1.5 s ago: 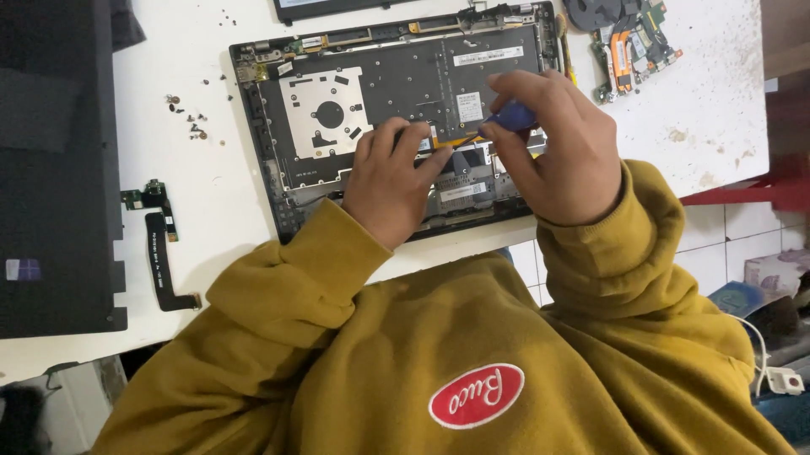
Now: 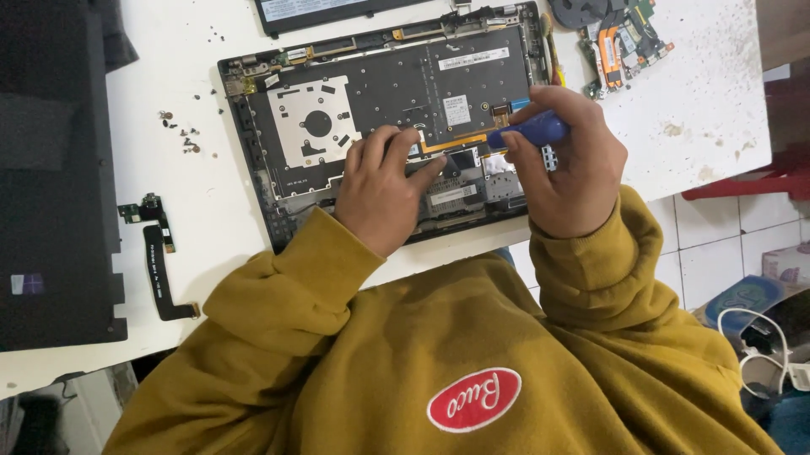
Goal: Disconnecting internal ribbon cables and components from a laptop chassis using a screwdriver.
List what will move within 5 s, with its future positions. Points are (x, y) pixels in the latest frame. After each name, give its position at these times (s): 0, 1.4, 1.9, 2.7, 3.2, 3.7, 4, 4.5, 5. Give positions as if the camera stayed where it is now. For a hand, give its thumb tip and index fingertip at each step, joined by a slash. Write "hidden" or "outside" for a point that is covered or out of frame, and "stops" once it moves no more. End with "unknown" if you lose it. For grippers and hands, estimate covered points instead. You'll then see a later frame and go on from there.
blue-handled screwdriver: hidden (525, 172) (436, 211) (506, 170) hidden (709, 94) (700, 74) (639, 50) (618, 90)
yellow toothbrush: (554, 58) (554, 58) (554, 58) (554, 58) (554, 58) (554, 58) (554, 58) (554, 58) (567, 87)
left hand: (424, 169)/(449, 156) (271, 133)/(273, 133) (212, 119)/(216, 121) (213, 44)/(215, 48) (213, 48)/(210, 46) (272, 122)/(275, 112) (322, 157)/(322, 152) (341, 166)/(344, 158) (370, 163)/(368, 156)
right hand: (516, 126)/(535, 97) (580, 126)/(615, 87) (549, 128)/(578, 106) (552, 128)/(578, 110) (586, 135)/(614, 112) (622, 140)/(643, 137) (607, 132)/(625, 131) (557, 123)/(566, 108) (548, 112)/(567, 88)

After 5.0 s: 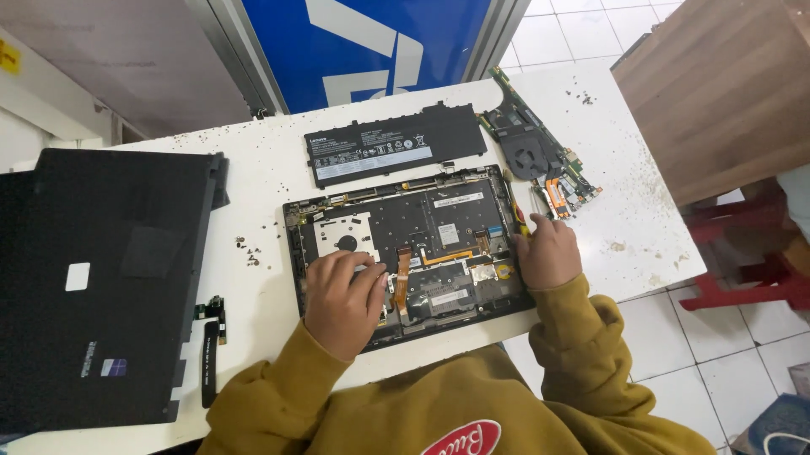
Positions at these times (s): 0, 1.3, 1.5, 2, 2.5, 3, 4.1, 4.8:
yellow toothbrush: (521, 222) (415, 259) (433, 237) (423, 248) (404, 247) (416, 234) (495, 202) (500, 208)
left hand: (385, 275)/(383, 270) (396, 279)/(393, 272) (396, 280)/(393, 272) (391, 276)/(391, 271) (387, 275)/(390, 267) (386, 276)/(387, 266) (392, 286)/(388, 269) (416, 311)/(390, 271)
right hand: (521, 237)/(532, 219) (449, 287)/(431, 265) (465, 269)/(450, 245) (461, 278)/(444, 253) (447, 281)/(432, 257) (454, 265)/(439, 243) (524, 244)/(520, 215) (526, 253)/(525, 223)

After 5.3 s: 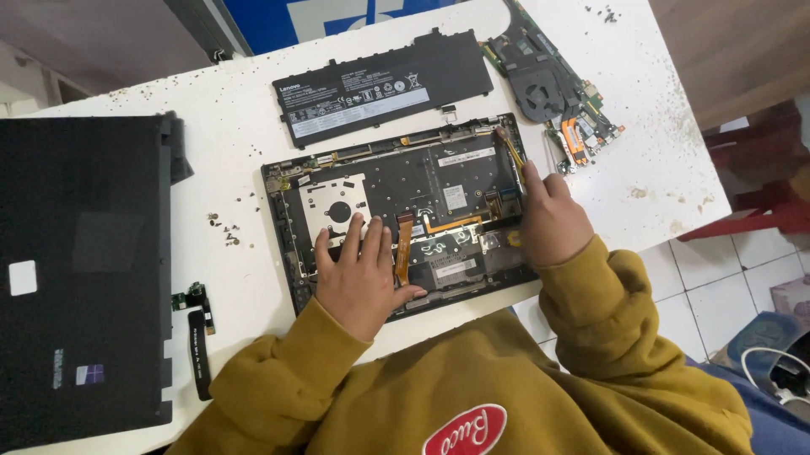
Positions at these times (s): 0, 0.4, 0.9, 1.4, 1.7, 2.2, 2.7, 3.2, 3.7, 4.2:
yellow toothbrush: (515, 157) (517, 172) (527, 174) (536, 200) (536, 201) (551, 235) (501, 229) (434, 232) (392, 240) (387, 283)
orange ribbon cable: (404, 249) (404, 249) (404, 249) (404, 249) (404, 249) (404, 249) (404, 249) (422, 275) (402, 259) (411, 314)
left hand: (423, 290)/(387, 238) (422, 289)/(385, 238) (424, 291)/(387, 238) (422, 289)/(386, 236) (421, 289)/(385, 236) (423, 291)/(386, 237) (422, 288)/(407, 245) (412, 299)/(416, 271) (335, 291)/(316, 262) (339, 309)/(331, 288)
right hand: (531, 205)/(530, 168) (538, 218)/(526, 186) (550, 220)/(538, 188) (554, 234)/(539, 204) (543, 244)/(539, 210) (569, 265)/(558, 236) (528, 272)/(512, 236) (468, 265)/(444, 241) (435, 271)/(411, 251) (434, 295)/(402, 284)

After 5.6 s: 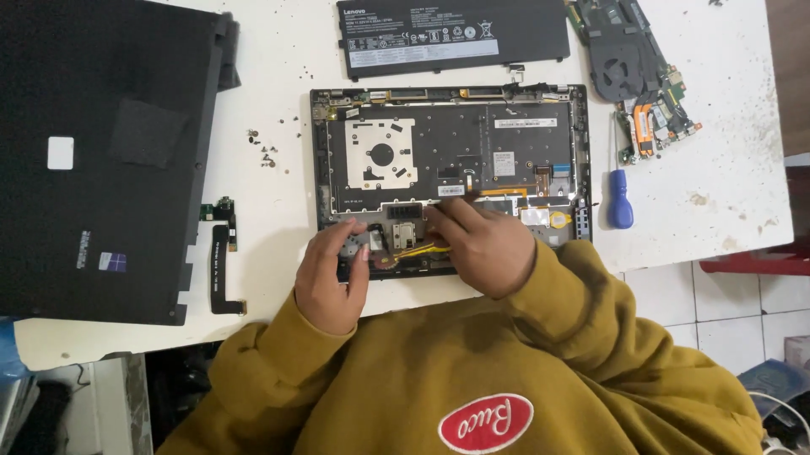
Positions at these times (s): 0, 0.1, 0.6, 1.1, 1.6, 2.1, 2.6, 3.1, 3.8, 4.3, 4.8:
yellow toothbrush: (420, 250) (424, 259) (445, 275) (449, 277) (447, 280) (450, 280) (530, 173) (552, 145) (530, 167) (531, 178) (556, 155)
orange ribbon cable: (463, 200) (473, 208) (441, 205) stops
left hand: (363, 248)/(353, 222) (365, 248)/(356, 221) (374, 253)/(364, 224) (382, 259)/(377, 229) (421, 246)/(427, 223) (423, 249)/(430, 231) (436, 256)/(431, 231) (448, 273)/(432, 232) stops
right hand: (435, 234)/(429, 217) (439, 242)/(435, 220) (465, 263)/(456, 234) (471, 269)/(459, 238) (467, 267)/(456, 237) (466, 267)/(454, 239) (548, 212)/(547, 174) (573, 189)/(562, 143) (555, 220)/(545, 170) (540, 211)/(545, 174) (568, 206)/(571, 154)

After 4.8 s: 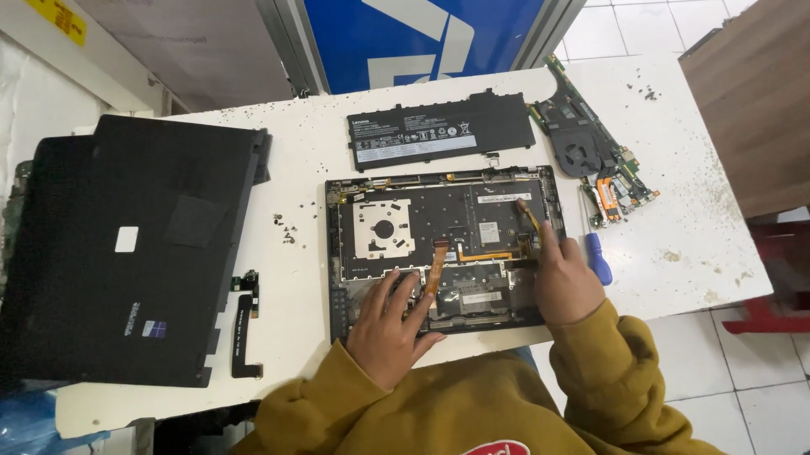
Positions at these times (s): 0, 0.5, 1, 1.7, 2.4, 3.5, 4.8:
yellow toothbrush: (535, 224) (550, 220) (557, 198) (557, 199) (555, 206) (559, 230) (570, 252)
right hand: (552, 267)/(548, 222) (569, 256)/(559, 213) (561, 233)/(567, 201) (570, 237)/(566, 202) (565, 251)/(566, 210) (560, 263)/(567, 225) (583, 287)/(580, 257)

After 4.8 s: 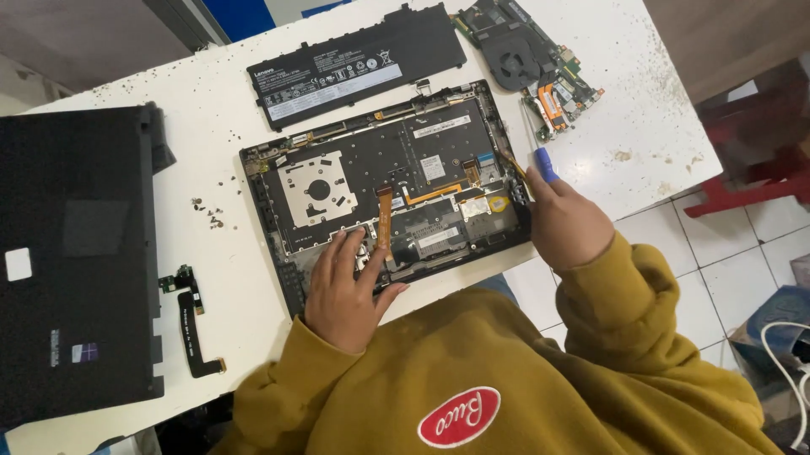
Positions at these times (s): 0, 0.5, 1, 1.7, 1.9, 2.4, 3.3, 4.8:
yellow toothbrush: (520, 172) (546, 219) (539, 221) (536, 231) (533, 229) (510, 254) (515, 230) (495, 224)
left hand: (408, 282)/(383, 249) (407, 282)/(383, 247) (409, 281)/(383, 249) (408, 280)/(383, 249) (409, 280)/(383, 249) (408, 281)/(384, 250) (408, 283)/(384, 251) (348, 281)/(327, 262)
right hand: (538, 206)/(531, 176) (567, 245)/(552, 212) (550, 255)/(547, 217) (546, 269)/(542, 230) (542, 265)/(538, 227) (524, 287)/(517, 259) (536, 254)/(523, 228) (514, 262)/(504, 222)

